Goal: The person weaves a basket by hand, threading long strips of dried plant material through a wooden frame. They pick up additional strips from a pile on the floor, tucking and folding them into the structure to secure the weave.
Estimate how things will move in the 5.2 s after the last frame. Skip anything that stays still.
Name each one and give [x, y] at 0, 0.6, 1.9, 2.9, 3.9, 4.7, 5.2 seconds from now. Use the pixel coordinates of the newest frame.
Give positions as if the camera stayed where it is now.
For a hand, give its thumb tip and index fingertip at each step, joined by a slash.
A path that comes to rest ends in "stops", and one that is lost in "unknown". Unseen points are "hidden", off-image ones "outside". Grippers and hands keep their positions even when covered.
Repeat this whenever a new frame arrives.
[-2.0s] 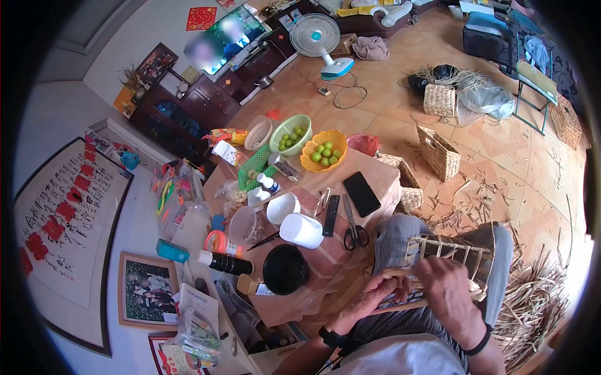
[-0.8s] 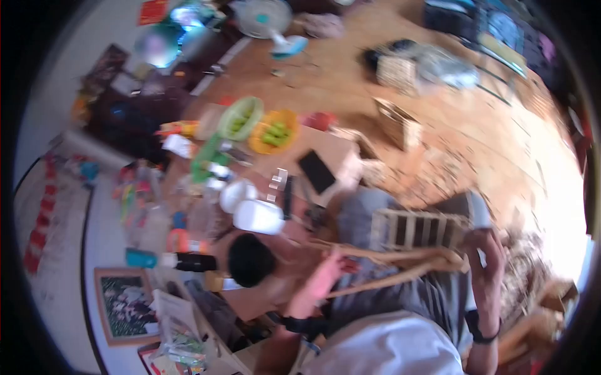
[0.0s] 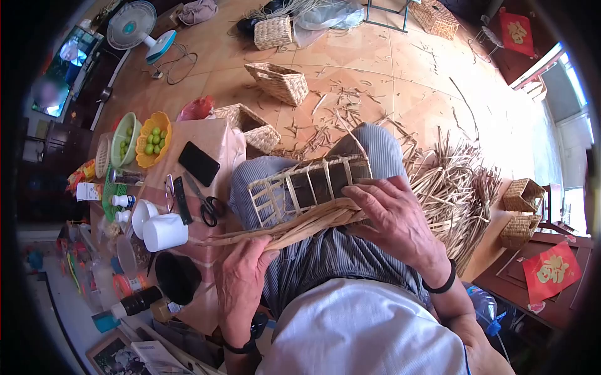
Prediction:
long dried weaving strips: [286, 234] [268, 228] [288, 131] [330, 128] [328, 182] [315, 192] [301, 212]
left hand: [275, 251]/[269, 237] [261, 232]/[258, 220] [314, 178]/[310, 171] [322, 187]/[311, 172] [298, 216]/[282, 205] [287, 227]/[281, 233] [289, 224]/[286, 211]
right hand: [356, 223]/[349, 193] [340, 231]/[336, 204] [330, 206]/[323, 184] [322, 217]/[324, 212] [337, 210]/[324, 191] [336, 207]/[324, 194] [339, 204]/[327, 188]

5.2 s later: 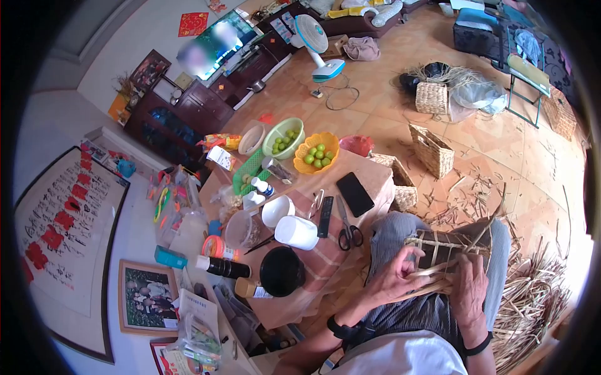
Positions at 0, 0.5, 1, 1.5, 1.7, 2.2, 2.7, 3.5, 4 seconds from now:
long dried weaving strips: [437, 268] [422, 266] [415, 287] [407, 281] [399, 280] [385, 285] [404, 281] [390, 277] [382, 276]
left hand: [426, 273]/[425, 264] [397, 268]/[403, 273] [406, 284]/[408, 283] [386, 269]/[392, 274] [354, 268]/[362, 281] [349, 261]/[352, 263] [365, 262]/[362, 251] [442, 279]/[445, 279] [438, 284]/[444, 274]
right hand: [459, 274]/[458, 259] [460, 277]/[459, 263] [459, 274]/[455, 262] [461, 271]/[459, 257] [463, 272]/[460, 257] [483, 267]/[481, 254] [462, 296]/[477, 269] [458, 296]/[466, 277] [448, 294]/[455, 276]

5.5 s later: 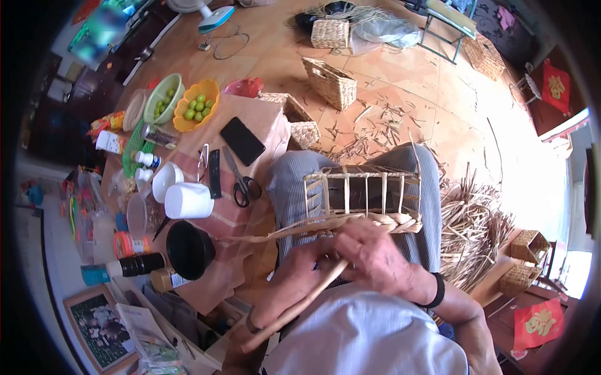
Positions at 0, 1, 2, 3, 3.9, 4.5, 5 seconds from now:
partly woven basket frame: [362, 199] [379, 198] [375, 197] [369, 203] [377, 208] stops
long dried weaving strips: [315, 292] [338, 163] [372, 166] [351, 200] [325, 210] [306, 251] [299, 235]
left hand: [342, 269]/[342, 246] [354, 184]/[350, 178] [354, 196]/[352, 158] [311, 224]/[308, 212] [303, 217]/[311, 223] [290, 247]/[299, 251] [242, 224]/[250, 234]
right hand: [340, 268]/[340, 251] [365, 228]/[363, 201] [351, 234]/[357, 226] [360, 231]/[361, 227] [376, 228]/[377, 223] [379, 228]/[380, 222] [369, 242]/[369, 227]

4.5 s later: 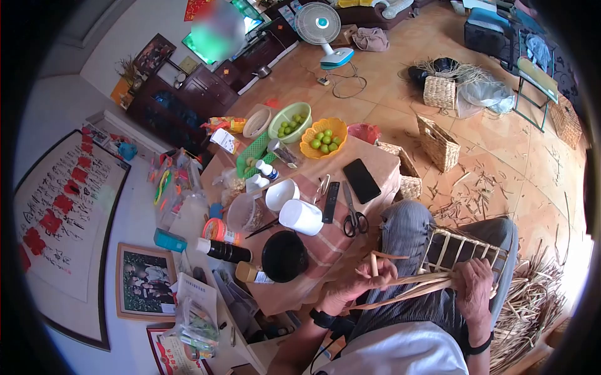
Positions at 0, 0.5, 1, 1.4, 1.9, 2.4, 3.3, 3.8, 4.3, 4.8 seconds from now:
long dried weaving strips: [399, 280] [395, 268] [406, 230] [421, 193] [406, 223] [398, 218] [475, 213] [467, 213] [461, 231] [453, 244]
left hand: [390, 273]/[392, 280] [349, 248]/[351, 259] [390, 341]/[394, 332] [445, 268]/[446, 254] [437, 245]/[441, 255] [444, 264]/[442, 246] [442, 250]/[442, 237] [439, 256]/[443, 239] [431, 269]/[428, 241] [411, 278]/[404, 267]
right hand: [457, 277]/[459, 272] [447, 285]/[451, 272] [431, 260]/[431, 257] [430, 238]/[428, 239] [437, 289]/[439, 280] [449, 268]/[454, 258] [436, 281]/[443, 265] [425, 295]/[434, 279] [439, 283]/[444, 262] [441, 280]/[445, 258]

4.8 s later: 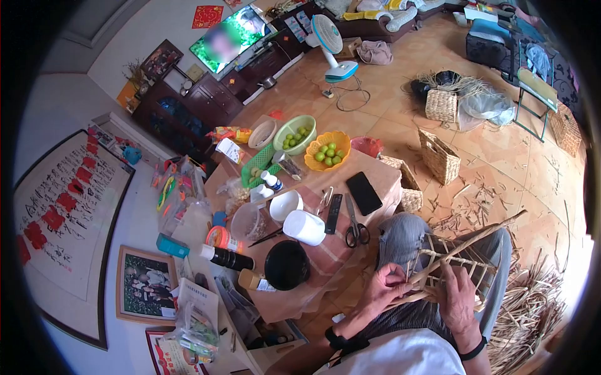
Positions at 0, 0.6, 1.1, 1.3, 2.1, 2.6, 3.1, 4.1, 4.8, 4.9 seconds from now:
long dried weaving strips: [451, 254] [450, 258] [443, 258] [436, 261] [412, 265] [391, 276] [389, 275] [426, 239] [423, 248] [426, 245]
left hand: [410, 287]/[403, 276] [422, 282]/[416, 276] [421, 284]/[416, 271] [406, 273]/[409, 273] [384, 277]/[386, 276] [361, 261]/[367, 268] [388, 302]/[386, 293] [416, 284]/[418, 275] [426, 274]/[431, 265] [425, 276]/[430, 266]
right hand: [438, 288]/[443, 267] [442, 285]/[442, 273] [442, 284]/[442, 274] [443, 284]/[443, 274] [446, 280]/[446, 270] [450, 276]/[449, 266] [418, 297]/[418, 280] [447, 265]/[447, 253] [435, 278]/[436, 270] [435, 279]/[437, 269]

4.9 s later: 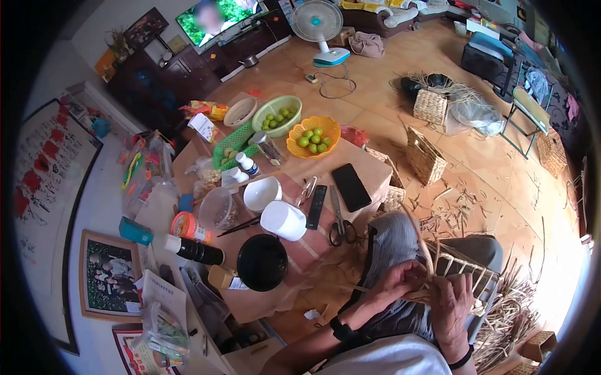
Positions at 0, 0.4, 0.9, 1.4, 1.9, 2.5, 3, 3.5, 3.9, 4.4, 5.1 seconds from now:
long dried weaving strips: [424, 251] [439, 263] [426, 271] [392, 272] [397, 255] [470, 268] [469, 266] [470, 268] [444, 264] [396, 261] [394, 259]
left hand: [421, 283]/[425, 273] [424, 281]/[423, 271] [413, 271]/[413, 261] [381, 262]/[375, 262] [412, 251]/[412, 247] [418, 303]/[414, 288] [417, 282]/[420, 278] [411, 287]/[413, 285] [415, 279]/[418, 272] [412, 282]/[411, 276] [413, 269]/[413, 269]
right hand: [434, 288]/[438, 279] [427, 293]/[435, 279] [429, 294]/[433, 283] [431, 294]/[434, 286] [436, 293]/[440, 285] [433, 277]/[432, 279] [438, 274]/[435, 275] [436, 274]/[434, 273] [446, 277]/[446, 267] [475, 285]/[474, 280] [452, 299]/[455, 288]

